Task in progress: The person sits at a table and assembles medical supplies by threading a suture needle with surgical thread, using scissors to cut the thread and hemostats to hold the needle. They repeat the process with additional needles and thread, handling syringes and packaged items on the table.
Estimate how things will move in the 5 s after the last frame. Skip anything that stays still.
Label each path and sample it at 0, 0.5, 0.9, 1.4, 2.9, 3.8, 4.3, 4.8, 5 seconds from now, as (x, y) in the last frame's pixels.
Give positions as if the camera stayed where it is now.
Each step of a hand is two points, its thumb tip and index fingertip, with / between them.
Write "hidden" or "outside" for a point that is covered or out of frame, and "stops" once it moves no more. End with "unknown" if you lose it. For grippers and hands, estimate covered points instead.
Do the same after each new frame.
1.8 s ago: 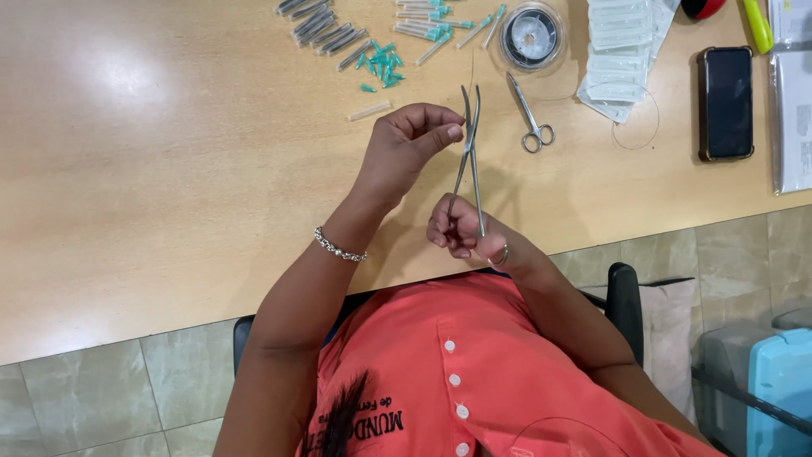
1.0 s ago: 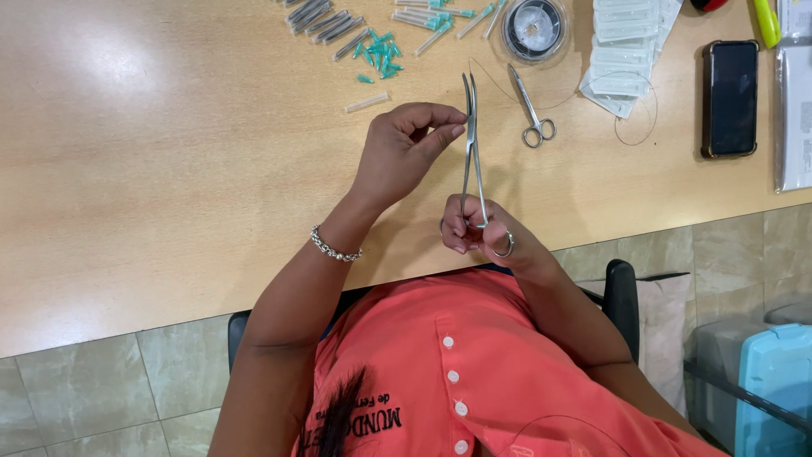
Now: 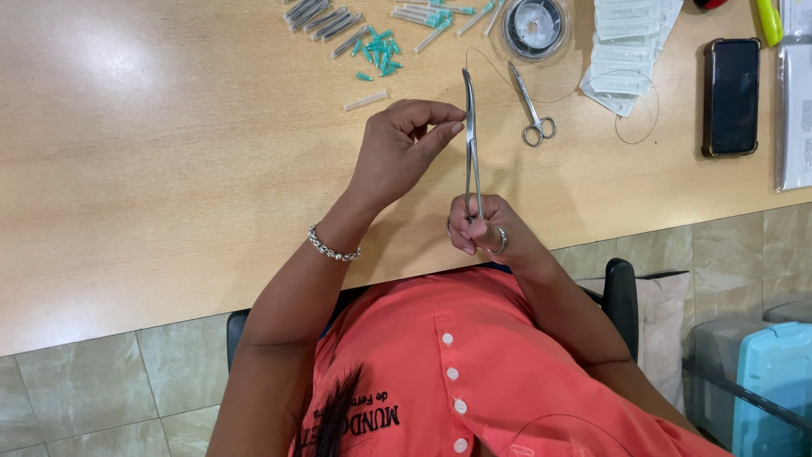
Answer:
steel hemostat forceps: (472, 152) (470, 158) (474, 151) (470, 152) (467, 153) (414, 195) (402, 198) stops
needle with black suture thread: (467, 79) (460, 87) (467, 104) (470, 106) (463, 101) (422, 69) (425, 81) (433, 96) (435, 97)
left hand: (459, 126)/(461, 115) (450, 113)/(453, 108) (456, 125)/(458, 116) (458, 131)/(460, 122) (447, 129)/(454, 118) (419, 101)/(421, 90) (417, 101)/(419, 93) (429, 113)/(430, 104) (431, 117)/(432, 104)
right hand: (478, 222)/(466, 232) (505, 234)/(441, 227) (532, 222)/(445, 227) (536, 219)/(453, 234) (502, 211)/(463, 230) (459, 231)/(449, 178) (438, 58)/(430, 56) (439, 75)/(440, 84) (435, 82)/(438, 87)

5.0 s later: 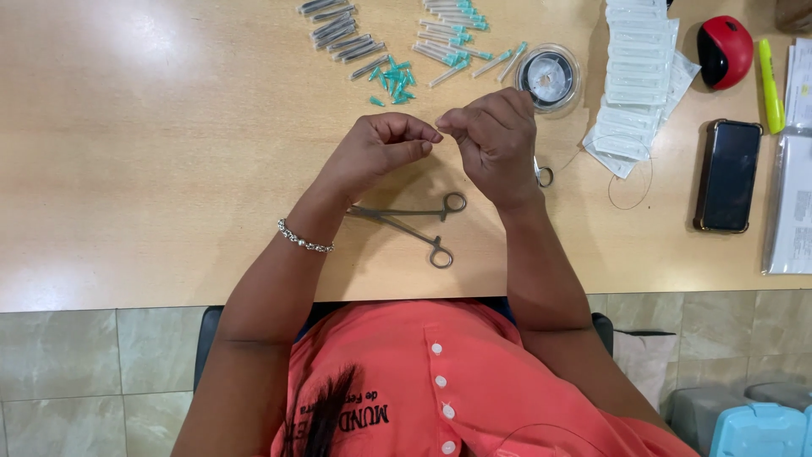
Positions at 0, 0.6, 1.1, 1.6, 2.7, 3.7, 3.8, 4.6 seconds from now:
needle with black suture thread: (440, 132) (410, 132) (413, 127) (413, 129) (423, 127) (432, 122) (440, 122) (432, 154)
left hand: (434, 149)/(437, 137) (411, 117)/(417, 99) (411, 122)/(420, 95) (410, 125)/(419, 97) (417, 131)/(426, 105) (421, 131)/(432, 119) (419, 130)/(429, 119) (430, 173)/(431, 144)
right hand: (441, 118)/(443, 123) (415, 142)/(417, 143) (420, 138)/(423, 144) (423, 139)/(423, 145) (428, 132)/(429, 135) (439, 124)/(438, 127) (457, 114)/(456, 116) (430, 151)/(422, 134)

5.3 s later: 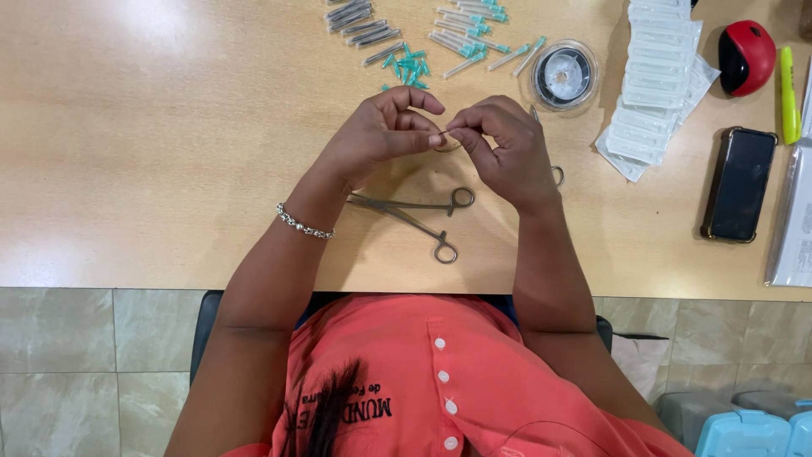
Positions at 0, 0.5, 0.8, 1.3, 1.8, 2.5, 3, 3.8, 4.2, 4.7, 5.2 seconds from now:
needle with black suture thread: (445, 138) (447, 129) (447, 143) (437, 120) (444, 114) (442, 115) (440, 118) (438, 121) (440, 123) (443, 127) (443, 117)
clear plastic needle cap: hidden hidden hidden hidden (394, 98) (419, 116) (426, 118) (431, 122) (433, 123) (437, 128) (434, 117)
left hand: (440, 143)/(442, 109) (440, 122)/(443, 119) (444, 131)/(441, 132) (429, 125)/(435, 123) (401, 104)/(395, 94) (411, 112)/(415, 116) (416, 112)/(427, 117) (426, 119)/(433, 122) (427, 119)/(435, 121) (430, 122)/(435, 125) (428, 119)/(444, 109)
right hand: (451, 127)/(452, 126) (454, 119)/(456, 114) (437, 138)/(431, 107) (438, 125)/(438, 119) (454, 113)/(454, 113) (457, 116)/(455, 117) (454, 118)/(453, 120) (444, 121)/(449, 117) (442, 126)/(450, 116) (436, 135)/(446, 111) (453, 121)/(453, 105)

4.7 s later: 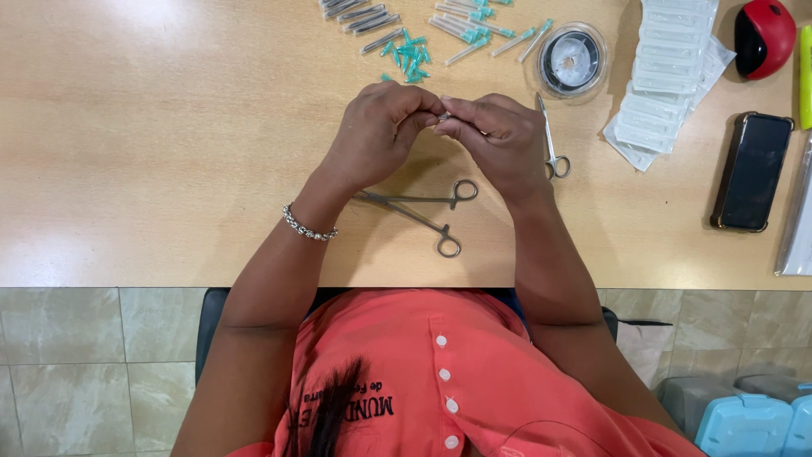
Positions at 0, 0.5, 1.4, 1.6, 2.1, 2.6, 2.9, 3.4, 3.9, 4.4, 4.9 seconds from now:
needle with black suture thread: (444, 117) (445, 106) (444, 119) (444, 119) (444, 117) (442, 118) (444, 122) (445, 128) (446, 121) (442, 116) (429, 99)
clear plastic needle cap: (438, 118) (435, 106) (438, 119) (438, 119) (439, 118) (439, 118) hidden hidden hidden (440, 117) (428, 98)
left hand: (431, 111)/(436, 115) (428, 108)/(445, 97) (436, 117)/(432, 128) (434, 118)/(433, 127) (438, 123)/(439, 125) (437, 122)/(438, 123) (437, 128)/(440, 125) (440, 132)/(443, 128) (443, 116)/(447, 122) (437, 112)/(452, 98) (427, 99)/(437, 86)
right hand: (438, 125)/(447, 100) (455, 111)/(455, 93) (439, 127)/(446, 109) (441, 129)/(448, 110) (442, 119)/(448, 114) (458, 115)/(459, 101) (447, 129)/(450, 119) (443, 133)/(451, 121) (447, 122)/(453, 112) (443, 122)/(453, 111) (445, 112)/(443, 99)

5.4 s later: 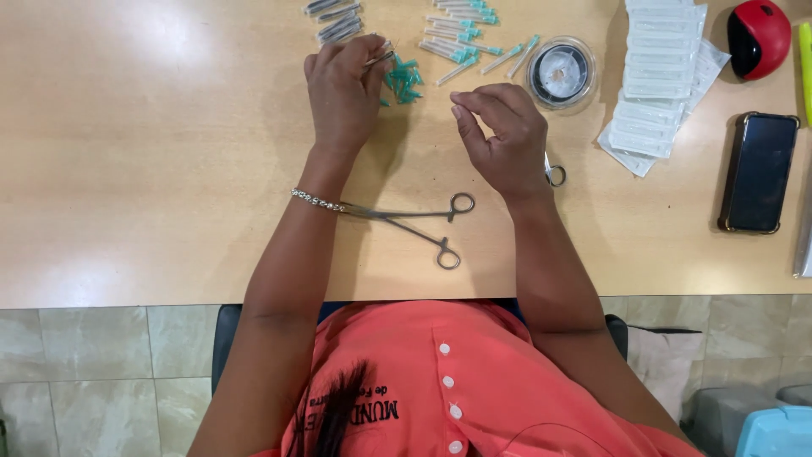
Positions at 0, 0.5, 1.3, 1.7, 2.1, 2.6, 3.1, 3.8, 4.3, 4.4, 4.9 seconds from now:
clear plastic needle cap: (378, 58) (381, 64) (384, 74) stops
spool of black thread: (561, 72) (561, 72) (561, 72) (561, 72) (561, 72) (561, 72) (547, 80) (446, 159) (456, 153) (454, 151) (486, 134)
hypodermic needle with green hub: (461, 69) (461, 69) hidden hidden (540, 139) (463, 175) stops
clear plastic needle cap: (450, 75) (450, 75) (447, 134) (444, 164) (399, 160) (407, 161) (416, 152) (408, 128) (403, 112) stops
left hand: (384, 63)/(381, 45) (430, 82)/(422, 72) (450, 131)/(454, 120) (453, 175)/(457, 172) (410, 167)/(411, 163) (411, 167)/(409, 151) (434, 159)/(430, 131) (436, 124)/(453, 125) (416, 127)/(432, 119) (408, 122)/(422, 121) (381, 118)/(392, 106)
right hand: (459, 105)/(457, 96) (509, 78)/(502, 69) (484, 100)/(484, 109) (482, 152)/(482, 173) (575, 149)/(564, 152) (514, 126)/(568, 82) (521, 112)/(623, 25) (441, 180)/(446, 132) (459, 174)/(484, 126) (461, 171)/(484, 127) (486, 151)/(514, 122)

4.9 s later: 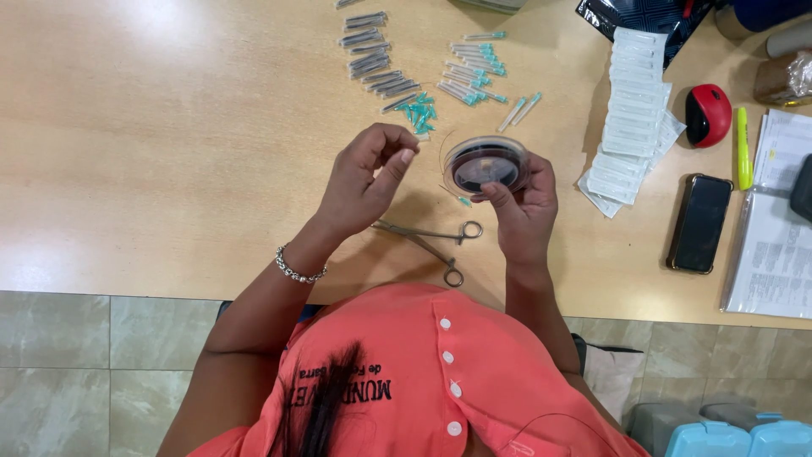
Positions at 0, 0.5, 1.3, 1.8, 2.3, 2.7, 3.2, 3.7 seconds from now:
spool of black thread: (486, 166) (521, 149) (605, 147) (619, 155) (554, 148) (584, 135) (579, 118) (575, 121)
left hand: (408, 150)/(417, 141) (467, 214)/(472, 198) (87, 56)/(116, 50) unknown
right hand: (488, 184)/(513, 162) (520, 166)/(544, 147) (590, 169)/(599, 144) (596, 168)/(617, 159) (532, 162)/(556, 158) (568, 146)/(596, 141) (568, 127)/(593, 131) (540, 213)/(556, 195)

